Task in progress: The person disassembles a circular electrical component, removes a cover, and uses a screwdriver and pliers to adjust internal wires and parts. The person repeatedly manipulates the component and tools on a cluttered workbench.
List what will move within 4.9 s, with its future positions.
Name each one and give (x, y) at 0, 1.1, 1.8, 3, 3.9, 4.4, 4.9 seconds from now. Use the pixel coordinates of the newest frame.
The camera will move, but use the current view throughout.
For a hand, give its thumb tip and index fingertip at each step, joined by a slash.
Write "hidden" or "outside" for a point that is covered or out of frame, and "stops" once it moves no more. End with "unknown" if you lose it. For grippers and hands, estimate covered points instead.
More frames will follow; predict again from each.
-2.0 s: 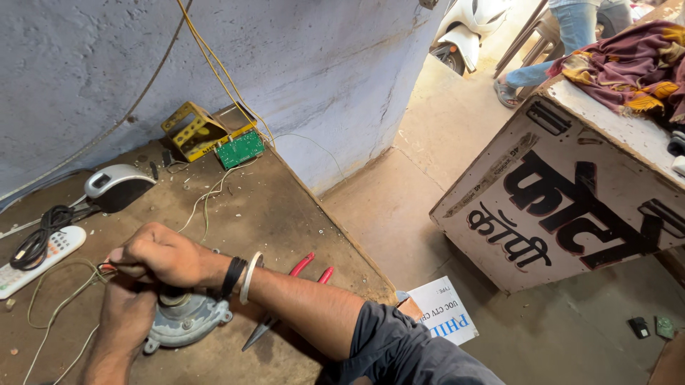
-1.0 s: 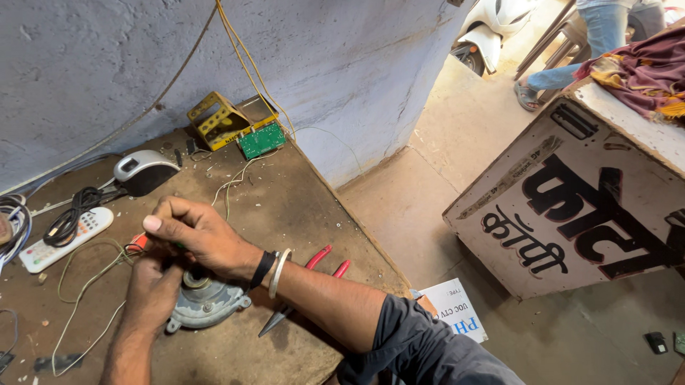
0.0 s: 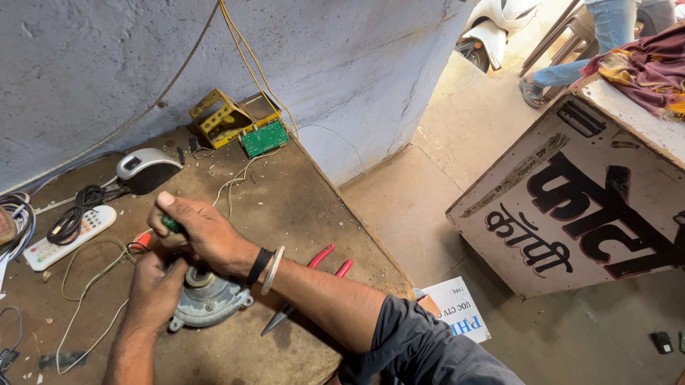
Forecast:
green-handled screwdriver: (173, 226) (169, 222) (179, 219) (179, 220) (204, 212) (215, 225) (206, 232)
right hand: (170, 193)/(170, 232) (174, 199)/(170, 217) (179, 193)/(167, 223) (177, 196)/(163, 216) (184, 224)/(187, 219) (209, 257)/(198, 247) (202, 256)/(189, 251)

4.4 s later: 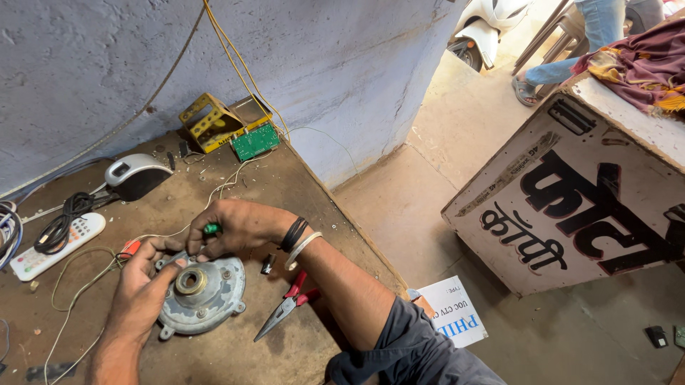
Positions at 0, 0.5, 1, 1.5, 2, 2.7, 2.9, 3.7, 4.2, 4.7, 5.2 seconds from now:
green-handled screwdriver: (210, 230) (201, 238) (203, 236) (200, 241) (201, 238) (197, 244) (197, 241) (197, 232) (202, 228) (200, 233) (201, 239)
right hand: (204, 263)/(193, 253) (197, 262)/(184, 257) (197, 262)/(183, 260) (195, 262)/(186, 259) (197, 263)/(188, 252) (203, 258)/(186, 255) (196, 255)/(186, 249) (189, 247)/(177, 237) (194, 245)/(188, 236) (194, 251)/(194, 242) (193, 260)/(196, 249)

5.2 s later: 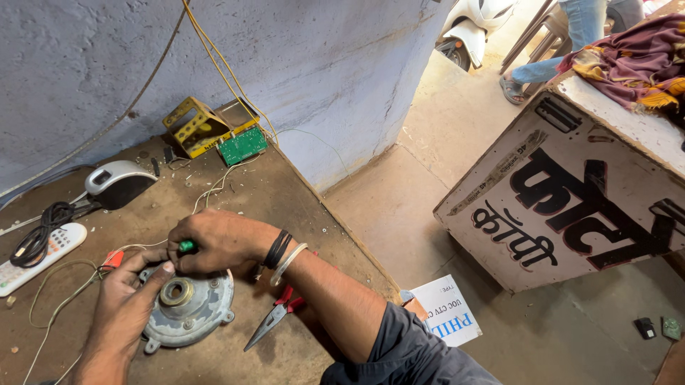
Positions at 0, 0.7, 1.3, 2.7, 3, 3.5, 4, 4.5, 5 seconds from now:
green-handled screwdriver: (186, 247) (182, 251) (180, 250) (162, 224) (158, 239) (157, 233) (157, 228) stops
left hand: (172, 267)/(174, 256) (167, 268)/(169, 252) (165, 266)/(168, 252) (167, 277)/(169, 267) (164, 278)/(165, 262) (162, 276)/(165, 267) (163, 274)/(164, 258) stops
right hand: (178, 269)/(182, 257) (181, 272)/(175, 263) (177, 272)/(180, 254) (149, 241)/(131, 211) (147, 258)/(129, 235) (147, 254)/(132, 239) (147, 246)/(141, 234) (143, 248)/(132, 205) (156, 249)/(135, 222)

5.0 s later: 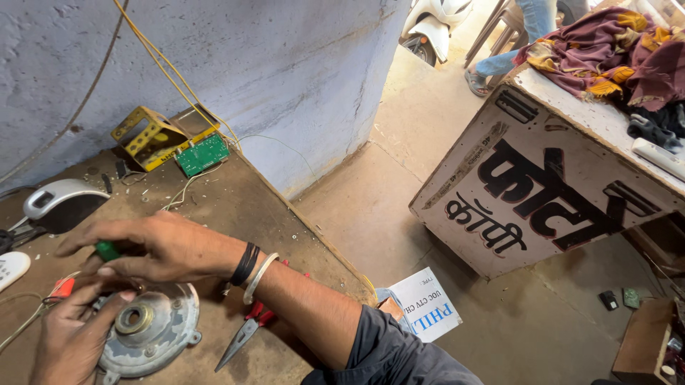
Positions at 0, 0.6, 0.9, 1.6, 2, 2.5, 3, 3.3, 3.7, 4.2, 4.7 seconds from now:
green-handled screwdriver: (108, 252) (102, 265) (97, 276) (95, 281) (95, 273) (101, 269) (99, 271) (99, 265) (103, 266) (100, 273) (108, 267)
left hand: (126, 299)/(126, 279) (124, 298)/(126, 285) (123, 300)/(127, 289) (122, 299)/(126, 287) (127, 300)/(131, 292) (125, 299)/(125, 288) stops
right hand: (103, 277)/(76, 251) (97, 290)/(67, 257) (89, 303)/(54, 263) (89, 306)/(54, 274) (85, 303)/(51, 260) (88, 292)/(89, 266) (86, 295)/(72, 280) (85, 287)/(85, 263) (81, 290)/(96, 262) (78, 295)/(88, 273) (87, 291)/(125, 264)

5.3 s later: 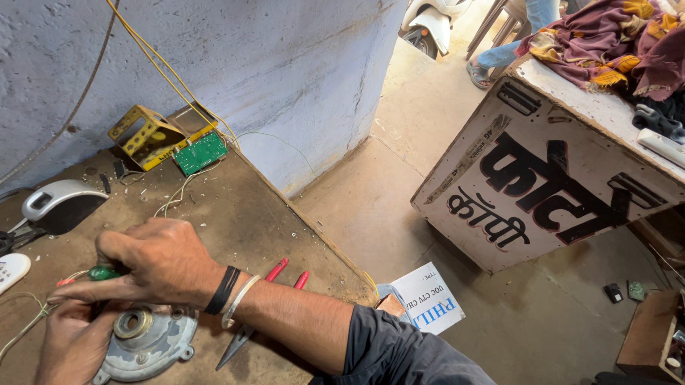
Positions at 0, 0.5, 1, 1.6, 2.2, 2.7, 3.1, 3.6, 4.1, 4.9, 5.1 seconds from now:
green-handled screwdriver: (104, 274) (89, 290) (100, 281) (123, 233) (130, 253) (136, 253) (134, 256) (112, 257) (88, 288) (94, 282) (89, 270)
thin wires with orange connector: (64, 283) (64, 283) (64, 283) (64, 283) (64, 283) (64, 283) (64, 283) (49, 289) stops
left hand: (125, 297)/(129, 289) (122, 298)/(119, 289) (124, 285)/(133, 285) (136, 292)/(136, 270) (133, 281)/(136, 280) (127, 281)/(134, 276) (125, 280)/(134, 276) (125, 280)/(136, 269) (149, 280)/(148, 265) (145, 277)/(152, 269) (145, 277)/(153, 269)
right hand: (80, 291)/(134, 267) (69, 314)/(96, 291) (80, 295)/(79, 283) (100, 237)/(104, 256) (109, 223)/(110, 241) (121, 217)/(117, 238) (113, 218)/(115, 239) (77, 263)/(116, 267) (61, 282)/(60, 267) (74, 269)/(75, 270) (71, 272)/(73, 271)

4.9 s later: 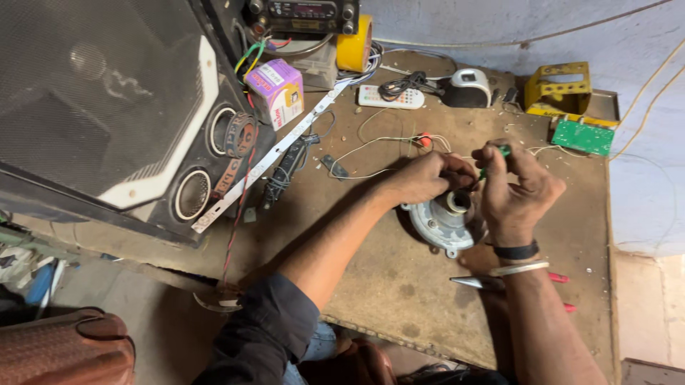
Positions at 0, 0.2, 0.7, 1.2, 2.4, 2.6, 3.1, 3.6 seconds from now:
green-handled screwdriver: (490, 163) (504, 154) (562, 147) (539, 145) (488, 168) stops
thin wires with orange connector: (424, 140) (426, 139) (423, 140) (423, 136) (434, 154) stops
left hand: (468, 184)/(475, 183) (466, 184)/(474, 184) (411, 118)/(406, 117) (349, 132)/(333, 126) (443, 143)/(450, 141) (445, 144)/(452, 138) (448, 152)/(457, 139) (448, 155)/(456, 142)
right hand: (496, 145)/(490, 146) (497, 146)/(495, 146) (555, 136)/(548, 134) (529, 131)/(525, 135) (455, 154)/(464, 147) (455, 155)/(464, 149) (459, 155)/(469, 148) (460, 156)/(470, 149)

